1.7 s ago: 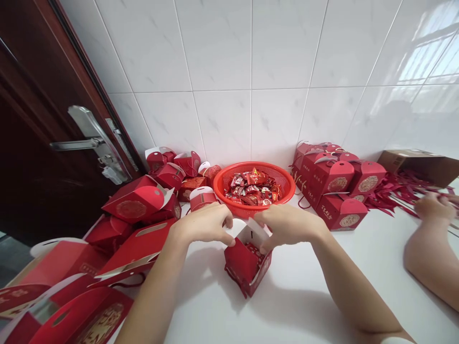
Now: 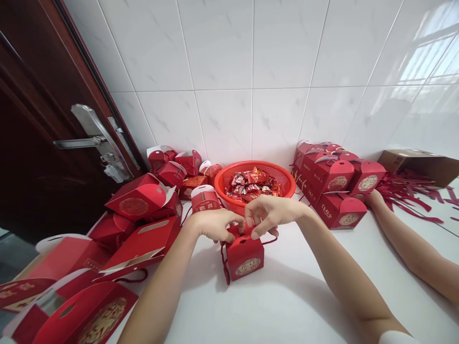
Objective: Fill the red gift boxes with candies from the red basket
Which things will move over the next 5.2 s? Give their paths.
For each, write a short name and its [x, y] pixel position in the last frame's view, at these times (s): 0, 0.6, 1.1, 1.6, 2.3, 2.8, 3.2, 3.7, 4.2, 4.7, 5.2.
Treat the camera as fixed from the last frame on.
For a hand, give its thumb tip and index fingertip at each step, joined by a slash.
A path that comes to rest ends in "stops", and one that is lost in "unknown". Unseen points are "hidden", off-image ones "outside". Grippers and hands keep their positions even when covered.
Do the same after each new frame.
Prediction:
red gift box with gold oval emblem: [244, 254] [246, 249] [255, 235] [291, 201] [349, 188] [348, 190] [353, 191] stops
red gift box with rectangular cream label: [205, 201] [205, 201] [205, 201] [205, 201] [205, 201] [205, 201] [207, 210] [248, 245] [259, 247] [261, 250] [256, 246]
left hand: [230, 241]/[240, 236] [230, 230]/[245, 208] [257, 204]/[258, 180] [260, 209]/[265, 179] [241, 187]/[244, 175] [219, 183]/[212, 174] [206, 206]/[205, 205] [240, 236]/[247, 243] [241, 240]/[246, 248] [264, 256]/[254, 257] [235, 259]/[233, 231]
right hand: [251, 242]/[251, 229] [252, 242]/[252, 232] [250, 211]/[264, 208] [310, 161]/[313, 161] [344, 159]/[347, 159] [334, 171]/[349, 167] [312, 172]/[317, 167] [248, 230]/[243, 234] [263, 246]/[278, 248] [275, 263]/[267, 240] [268, 267]/[268, 237]

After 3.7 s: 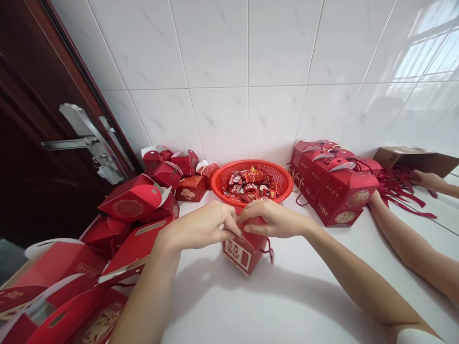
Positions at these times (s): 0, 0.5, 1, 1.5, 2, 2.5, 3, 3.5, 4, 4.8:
red gift box with rectangular cream label: [245, 246] [257, 248] [259, 250] [254, 246] [254, 247] [252, 242] stops
white and red printed candy packet: hidden hidden hidden hidden hidden hidden hidden hidden [247, 181] [254, 163]
left hand: [238, 236]/[245, 244] [239, 241]/[244, 248] [262, 256]/[252, 257] [233, 260]/[231, 232] [232, 256]/[233, 228] [239, 228]/[235, 218] [228, 187]/[228, 189] [236, 196]/[236, 210] [237, 196]/[238, 208] [248, 176]/[244, 172]
right hand: [246, 230]/[240, 234] [261, 246]/[276, 248] [274, 263]/[264, 239] [266, 267]/[266, 237] [266, 266]/[265, 235] [267, 233]/[267, 215] [261, 194]/[256, 188] [252, 206]/[250, 196] [252, 191]/[251, 186] [252, 172]/[253, 168]

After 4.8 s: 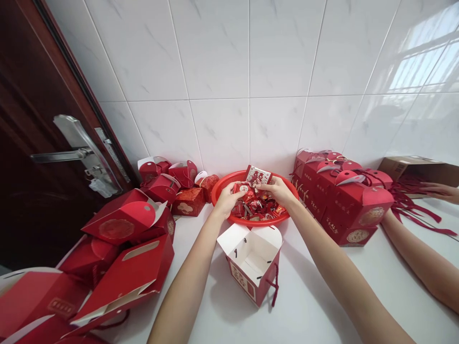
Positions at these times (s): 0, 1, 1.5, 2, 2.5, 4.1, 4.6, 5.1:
red gift box with rectangular cream label: [253, 267] [253, 267] [253, 267] [253, 267] [253, 267] [259, 270] [258, 274] [251, 278]
white and red printed candy packet: [257, 177] [263, 175] [269, 175] [255, 241] [256, 254] hidden hidden hidden
red candy packet with round white label: [242, 190] [242, 184] [245, 185] [241, 189] [250, 210] [265, 275] [265, 275] hidden
left hand: [251, 190]/[246, 186] [244, 185]/[239, 186] [242, 187]/[238, 189] [236, 185]/[234, 185] [245, 208]/[241, 208] [237, 276]/[240, 243] [249, 299]/[252, 289] [250, 291]/[231, 288]
right hand: [255, 187]/[256, 181] [264, 180]/[264, 178] [268, 173]/[271, 172] [249, 225]/[249, 219] [260, 214]/[263, 202] [286, 257]/[288, 237] [292, 280]/[270, 237] [256, 263]/[255, 233]

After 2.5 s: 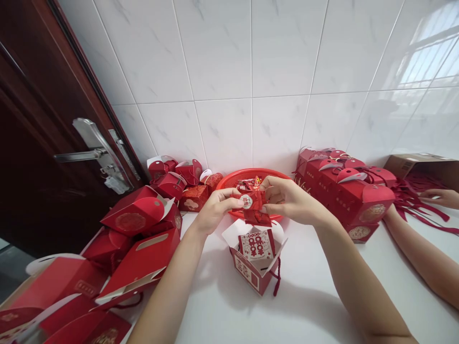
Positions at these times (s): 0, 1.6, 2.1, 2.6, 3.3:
red gift box with rectangular cream label: [255, 260] [261, 262] [259, 265] [252, 269] [249, 266]
red candy packet with round white label: [250, 204] [264, 263] [264, 263] hidden hidden
left hand: [246, 202]/[244, 203] [239, 265]/[243, 236] [250, 285]/[253, 276] [251, 278]/[233, 274] [251, 267]/[235, 254]
right hand: [261, 208]/[264, 198] [286, 250]/[288, 232] [290, 270]/[271, 231] [258, 254]/[256, 227] [268, 251]/[257, 247]

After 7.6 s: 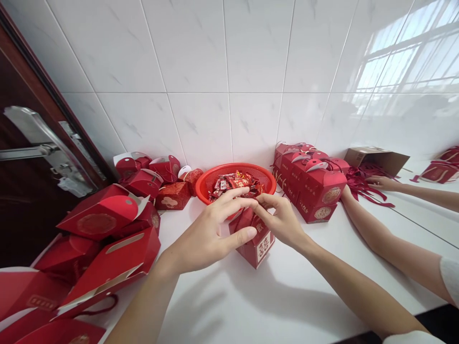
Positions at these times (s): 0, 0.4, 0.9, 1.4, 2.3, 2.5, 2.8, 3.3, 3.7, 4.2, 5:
red gift box with rectangular cream label: [254, 238] [317, 236] [332, 226] [332, 226] [338, 226] stops
red gift box with round gold seal: [101, 213] [101, 213] [101, 213] [101, 213] [139, 207] [147, 206] [159, 204] [227, 232] [238, 238] [242, 246] [241, 246]
left hand: [255, 230]/[260, 205] [247, 225]/[250, 208] [233, 211]/[234, 202] [234, 218]/[236, 209] unknown
right hand: [252, 203]/[254, 215] [332, 201]/[330, 208] [345, 199]/[344, 204] [331, 200]/[336, 203] [267, 208]/[265, 210] [255, 211]/[253, 214] [231, 203]/[224, 199] [243, 219]/[242, 225] [248, 220]/[242, 224] [253, 255]/[246, 226] [256, 258]/[260, 234]

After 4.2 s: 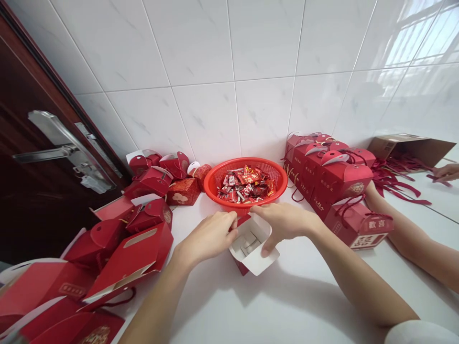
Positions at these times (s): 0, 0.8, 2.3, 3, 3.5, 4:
left hand: [233, 230]/[230, 234] [238, 244]/[230, 236] [240, 189]/[239, 184] [245, 181]/[242, 178] [242, 186]/[241, 181] [240, 177]/[235, 183]
right hand: [263, 256]/[255, 224] [266, 257]/[270, 233] [239, 184]/[243, 182] [241, 168]/[244, 172] [240, 170]/[244, 175] [244, 173]/[248, 171]

